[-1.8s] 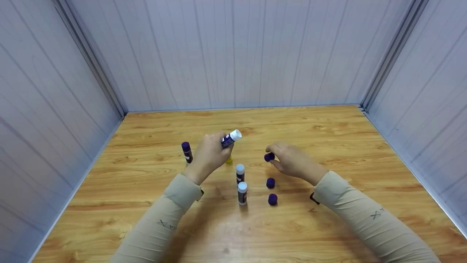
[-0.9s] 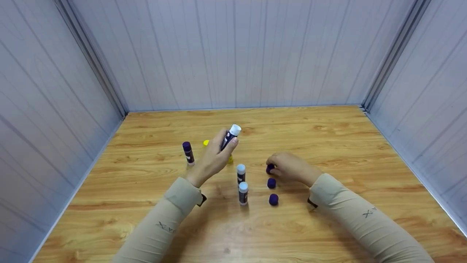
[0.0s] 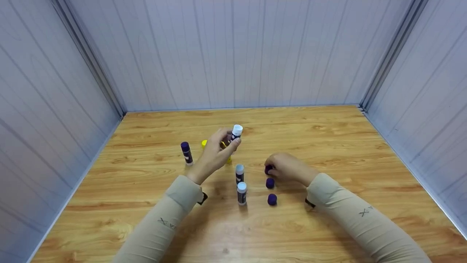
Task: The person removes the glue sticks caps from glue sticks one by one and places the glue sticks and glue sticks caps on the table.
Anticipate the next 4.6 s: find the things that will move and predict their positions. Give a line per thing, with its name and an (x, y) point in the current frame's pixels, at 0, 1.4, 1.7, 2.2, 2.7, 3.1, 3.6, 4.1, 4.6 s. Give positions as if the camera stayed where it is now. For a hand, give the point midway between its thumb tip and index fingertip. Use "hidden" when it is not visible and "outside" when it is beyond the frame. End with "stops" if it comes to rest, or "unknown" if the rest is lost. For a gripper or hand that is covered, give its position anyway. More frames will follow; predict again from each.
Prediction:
purple glue stick: (236, 135) (238, 161) stops
purple glue stick: (188, 156) (188, 156) (188, 156) (188, 156) (188, 156) (188, 156) (188, 155) (188, 154) (185, 146)
left hand: (237, 137) (238, 162) (238, 162) (229, 159) (200, 129) (188, 136) (186, 153) (188, 155) (185, 144)

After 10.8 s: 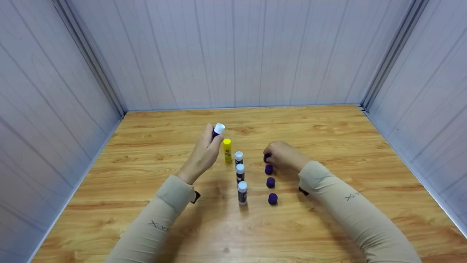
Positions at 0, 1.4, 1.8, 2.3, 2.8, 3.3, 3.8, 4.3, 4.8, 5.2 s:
purple glue stick: (217, 134) (232, 144) (229, 148) (231, 158) (231, 157) (237, 151) stops
left hand: (219, 135) (233, 141) (228, 146) (231, 155) (230, 159) (233, 157) (228, 155) (223, 141) (225, 147) (225, 146)

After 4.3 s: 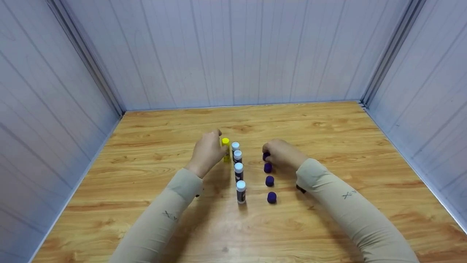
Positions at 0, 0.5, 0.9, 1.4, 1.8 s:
yellow glue stick: (226, 151) (226, 149) (226, 149) (222, 137) (223, 132)
yellow glue stick cap: (225, 141) (226, 141) (226, 141) (223, 130) (225, 123)
left hand: (221, 140) (223, 146) (223, 145) (222, 133) (224, 127)
right hand: (263, 157) (263, 156) (262, 155) (263, 145) (263, 139)

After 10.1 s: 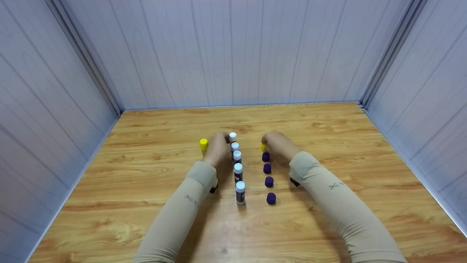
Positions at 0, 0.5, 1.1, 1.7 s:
left hand: (229, 141) (229, 144) (215, 128) (203, 144)

